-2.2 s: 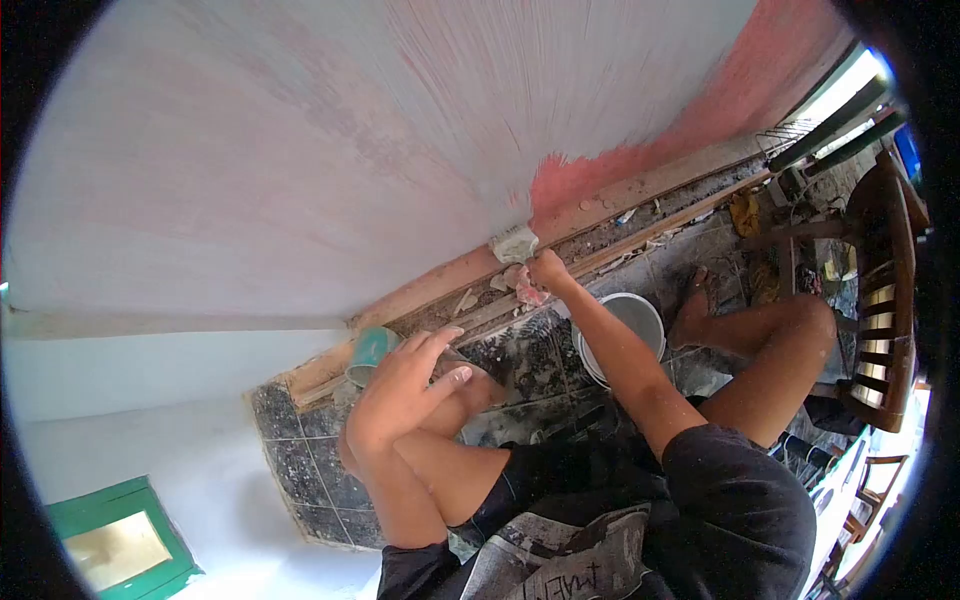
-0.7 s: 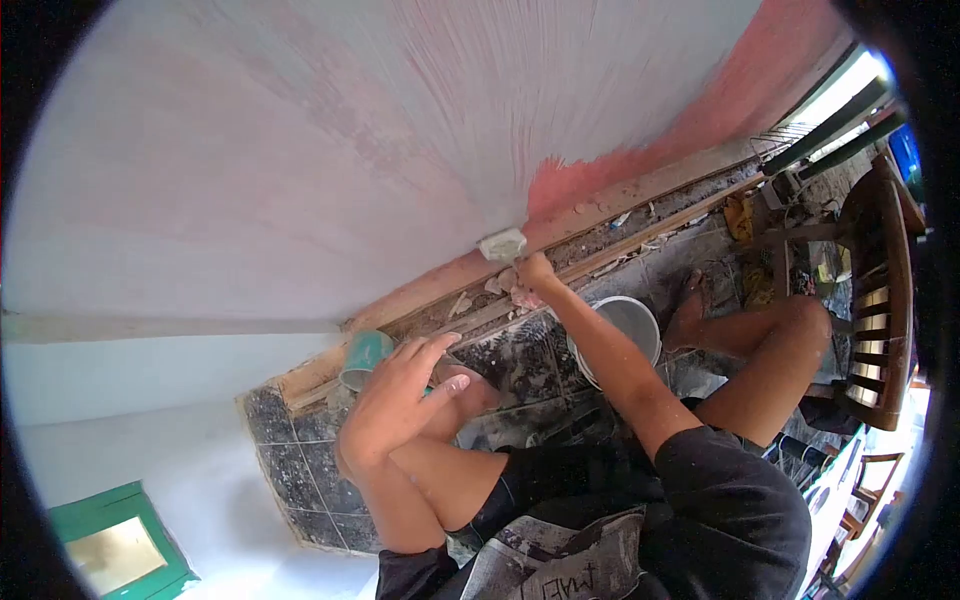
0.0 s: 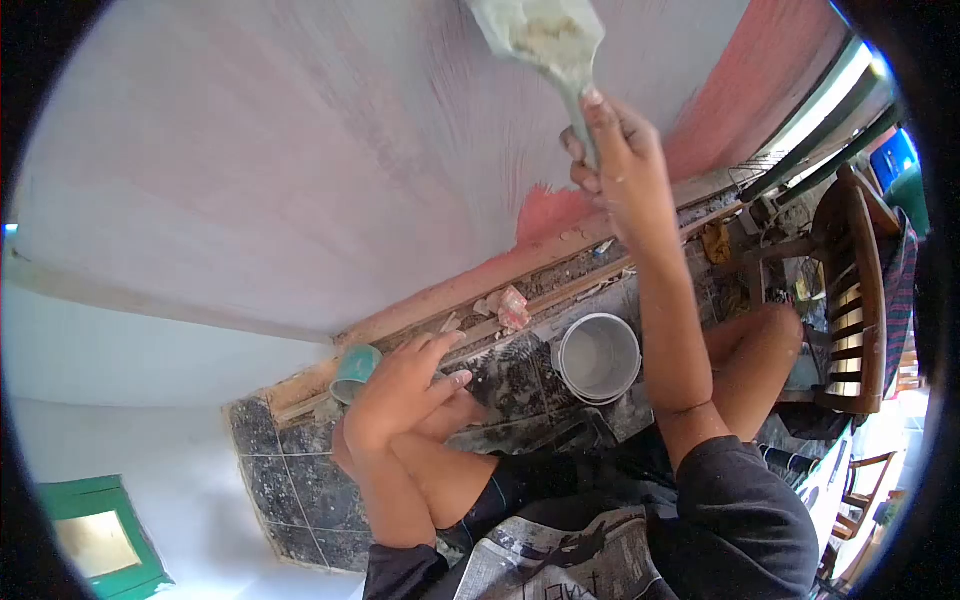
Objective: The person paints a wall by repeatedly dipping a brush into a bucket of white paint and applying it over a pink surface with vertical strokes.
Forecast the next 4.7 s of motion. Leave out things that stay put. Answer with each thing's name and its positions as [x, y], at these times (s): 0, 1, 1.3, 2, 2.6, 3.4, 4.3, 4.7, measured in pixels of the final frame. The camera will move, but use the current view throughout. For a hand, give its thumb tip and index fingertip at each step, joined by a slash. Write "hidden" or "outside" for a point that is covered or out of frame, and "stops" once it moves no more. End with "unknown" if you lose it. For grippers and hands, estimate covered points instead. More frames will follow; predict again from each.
wide white paintbrush: [552, 42] [533, 199] [544, 127] [536, 213] [550, 198] [628, 71] outside [508, 219]
right hand: [586, 94]/[561, 116] [557, 221]/[548, 229] [571, 169]/[554, 193] [547, 223]/[545, 234] [565, 229]/[554, 236] [662, 131]/[629, 132] [687, 4]/[632, 16] [513, 249]/[507, 266]

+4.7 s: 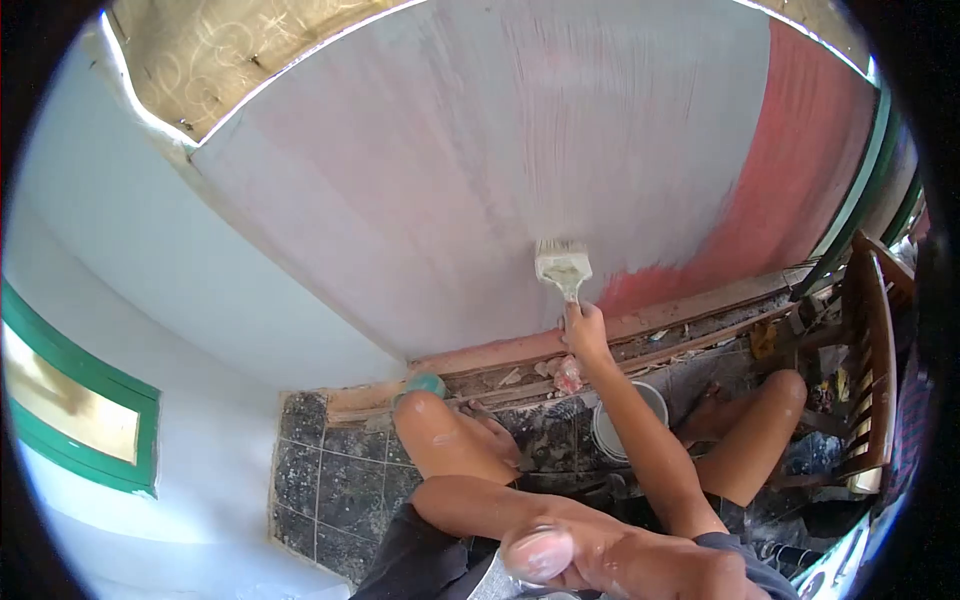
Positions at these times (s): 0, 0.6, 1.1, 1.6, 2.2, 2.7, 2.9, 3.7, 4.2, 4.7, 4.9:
wide white paintbrush: [566, 271] [575, 284] [632, 407] [632, 409] [644, 410] [655, 406] [640, 408] [659, 403] [676, 412] stops
left hand: [451, 513]/outside [479, 287]/[542, 345] [432, 292]/[445, 302] [452, 288]/[467, 300] [483, 286]/[497, 298] [511, 288]/[520, 303] [505, 292]/[517, 308] [490, 296]/[504, 310] [498, 297]/[508, 311] [496, 294]/[511, 310] [517, 369]/[571, 360]
right hand: [566, 294]/[560, 307] [596, 310]/[600, 314] [661, 406]/[665, 400] [651, 404]/[654, 398] [673, 419]/[678, 418] [675, 412]/[685, 408] [662, 415]/[671, 408] [683, 405]/[690, 395] [695, 416]/[696, 404] stops

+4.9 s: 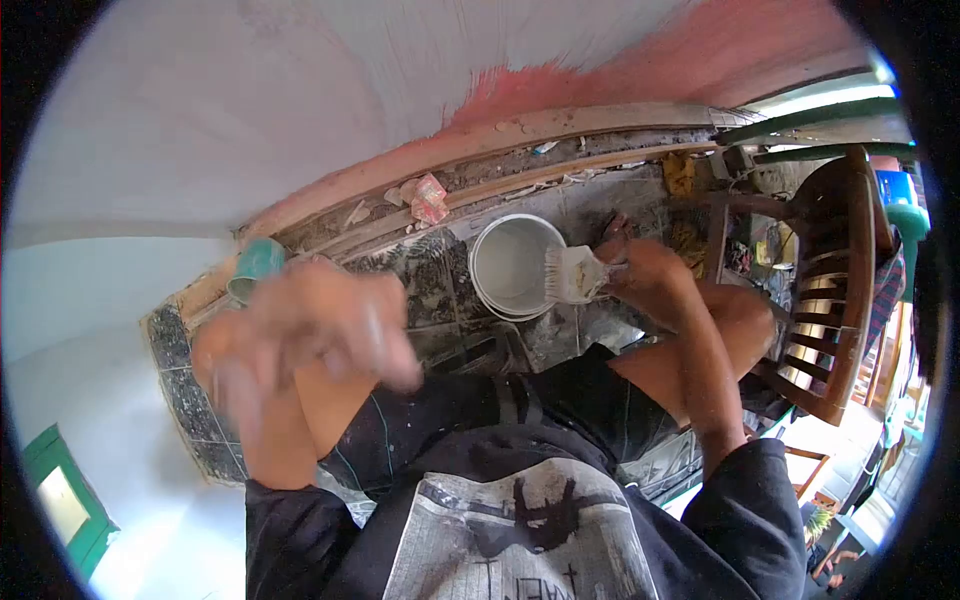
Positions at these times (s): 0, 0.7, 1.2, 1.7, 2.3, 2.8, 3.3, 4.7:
wide white paintbrush: [581, 274] [569, 273] [574, 269] [582, 263] [500, 149] [465, 145] [485, 128] [439, 142]
left hand: [251, 399]/[382, 332] outside [432, 449]/[464, 380] [412, 325]/[412, 265] [407, 289]/[407, 244] [400, 274]/[395, 233] [397, 279]/[392, 235] [380, 280]/[376, 232]
right hand: [614, 282]/[610, 265] [599, 272]/[602, 261] [602, 276]/[608, 257] [606, 277]/[615, 260] [507, 165]/[519, 178] [470, 165]/[479, 175] [494, 153]/[501, 158] [443, 158]/[451, 166]

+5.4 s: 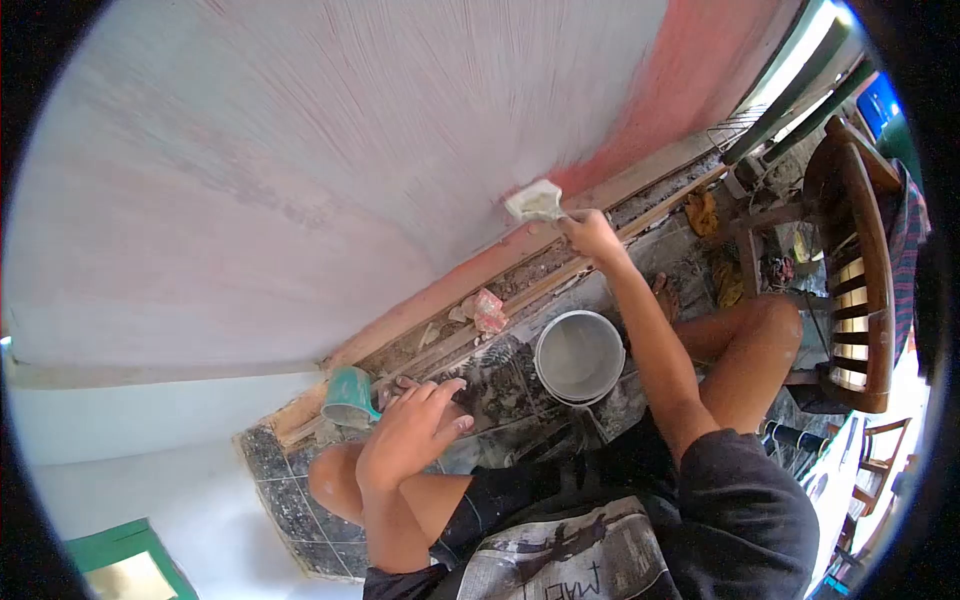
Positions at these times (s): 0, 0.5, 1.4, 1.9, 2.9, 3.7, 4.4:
wide white paintbrush: [540, 206] [527, 196] [534, 184] [523, 251] [494, 200] [483, 258] [509, 247]
left hand: [468, 420]/[457, 381] [475, 413]/[467, 380] [483, 430]/[475, 385] [461, 435]/[452, 394] [472, 453]/[464, 408] [450, 444]/[441, 401] [463, 439]/[453, 393]
right hand: [556, 219]/[558, 224] [549, 221]/[548, 228] [561, 196]/[555, 213] [534, 263]/[540, 265] [523, 216]/[522, 229] [495, 265]/[494, 277] [522, 252]/[524, 255]

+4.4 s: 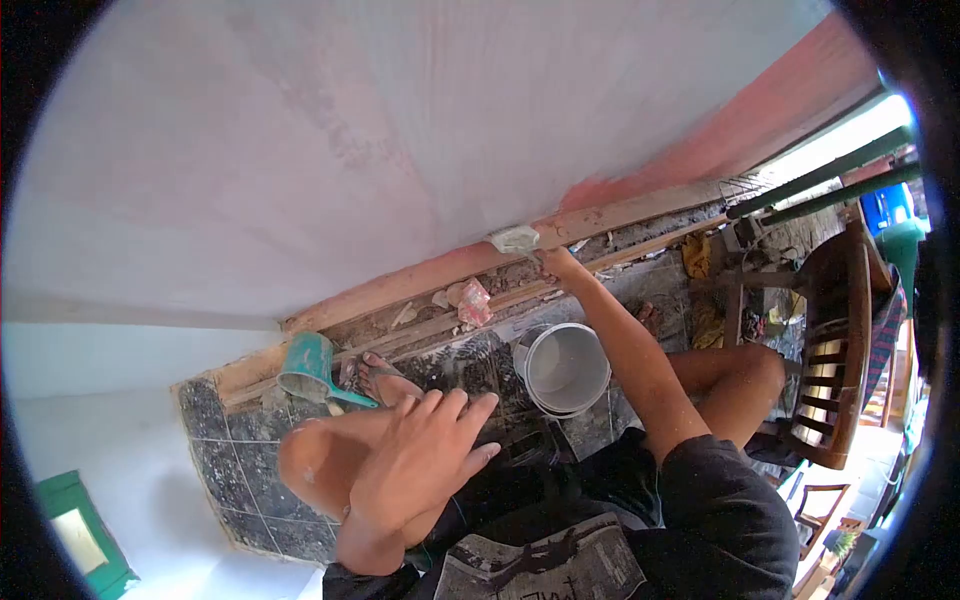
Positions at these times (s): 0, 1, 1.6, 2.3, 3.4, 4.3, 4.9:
wide white paintbrush: [518, 243] [653, 187] [579, 229] [590, 207] [609, 155] [489, 261] [509, 262]
left hand: [494, 450]/[486, 398] [524, 426]/[519, 381] [552, 393]/[550, 354] [553, 409]/[549, 371] [546, 434]/[546, 398] [514, 444]/[510, 412] [493, 452]/[487, 420]
right hand: [530, 251]/[531, 256] [670, 222]/[657, 237] [592, 244]/[588, 253] [602, 237]/[597, 232] [607, 204]/[607, 205] [498, 271]/[507, 286] [532, 279]/[535, 289]

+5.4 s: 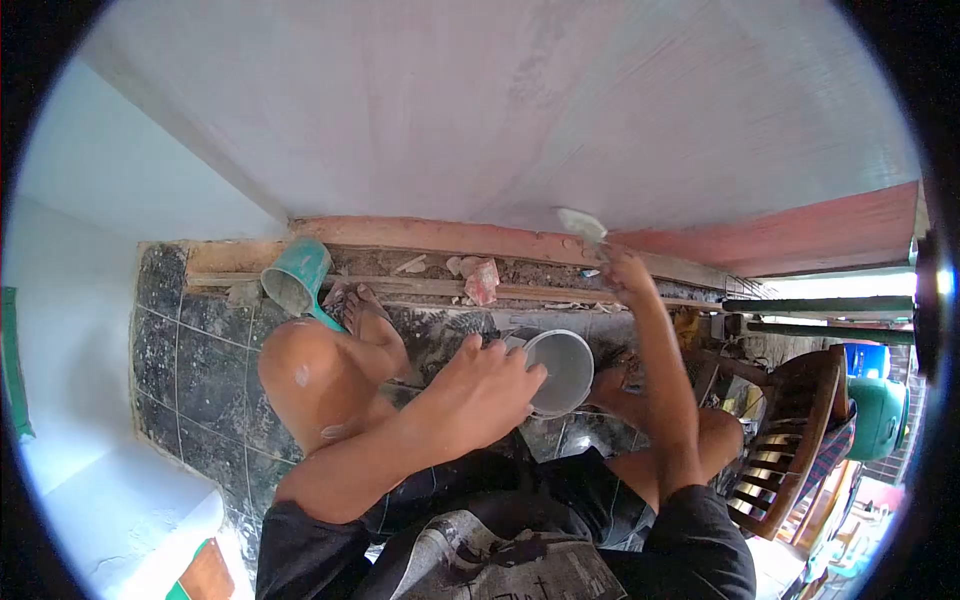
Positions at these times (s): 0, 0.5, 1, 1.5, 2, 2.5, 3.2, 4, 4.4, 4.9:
wide white paintbrush: [586, 228] [872, 150] [595, 219] hidden [792, 125] [616, 177] [686, 185] [642, 250] [742, 207] hidden
left hand: [522, 407]/[527, 377] [526, 413]/[527, 380] [526, 401]/[522, 369] [513, 399]/[515, 360] [501, 399]/[499, 365] [505, 392]/[505, 356] [478, 335]/[460, 273] [468, 497]/[440, 486] [466, 488]/[408, 441] unknown
right hand: [602, 250]/[597, 249] [884, 247]/[854, 230] [586, 262]/[573, 275] unknown

